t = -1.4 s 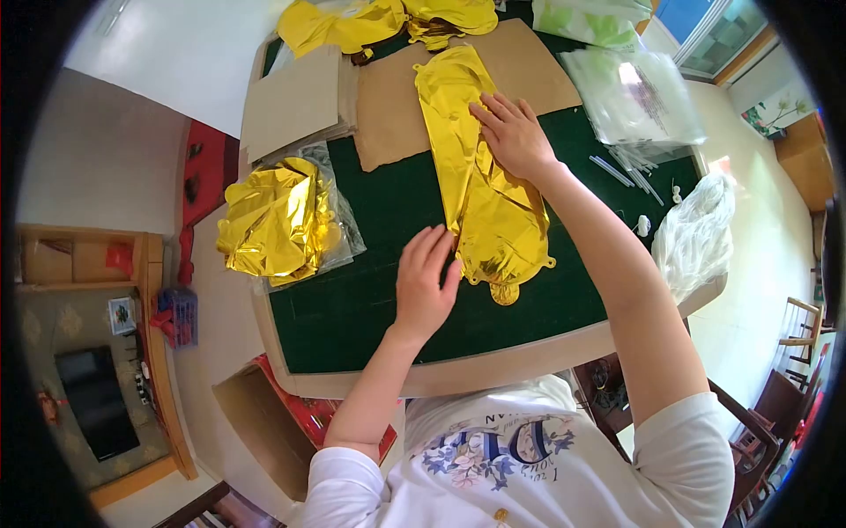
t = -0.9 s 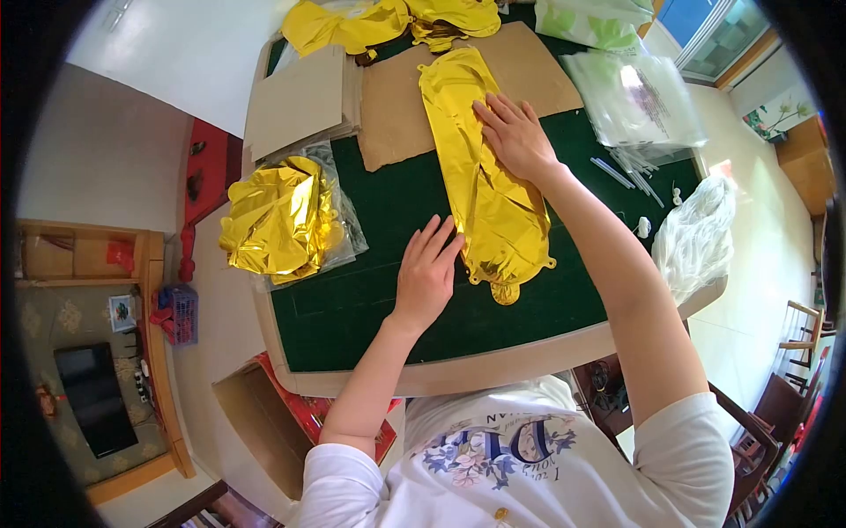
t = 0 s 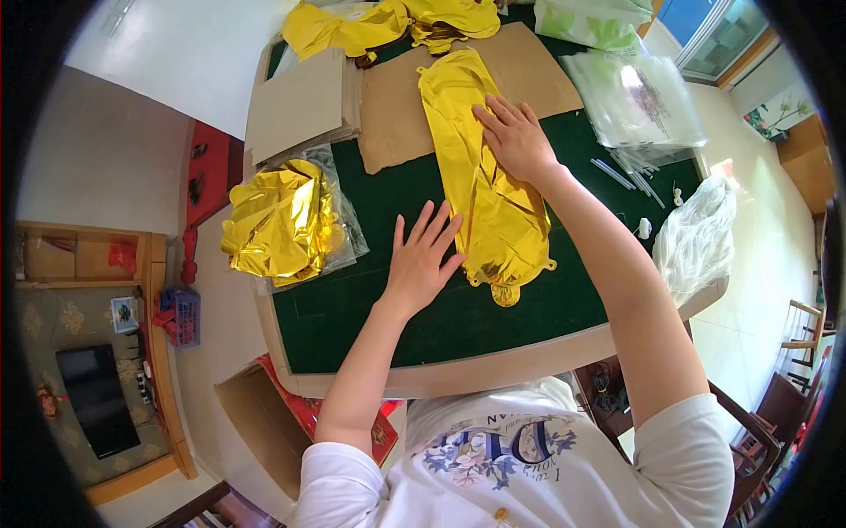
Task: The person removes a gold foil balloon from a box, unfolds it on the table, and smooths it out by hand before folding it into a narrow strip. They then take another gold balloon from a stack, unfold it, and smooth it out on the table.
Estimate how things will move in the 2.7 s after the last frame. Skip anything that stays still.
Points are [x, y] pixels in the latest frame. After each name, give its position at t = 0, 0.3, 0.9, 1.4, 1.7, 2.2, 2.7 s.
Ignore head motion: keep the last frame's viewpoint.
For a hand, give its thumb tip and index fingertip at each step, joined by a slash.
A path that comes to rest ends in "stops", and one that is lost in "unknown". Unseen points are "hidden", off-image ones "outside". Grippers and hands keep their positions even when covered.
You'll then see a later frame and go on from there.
left hand: [460, 257]/[458, 217] [461, 273]/[460, 228] [435, 124]/[432, 103] [441, 163]/[431, 130] [456, 241]/[446, 197] [466, 176]/[460, 142] [480, 180]/[482, 156]

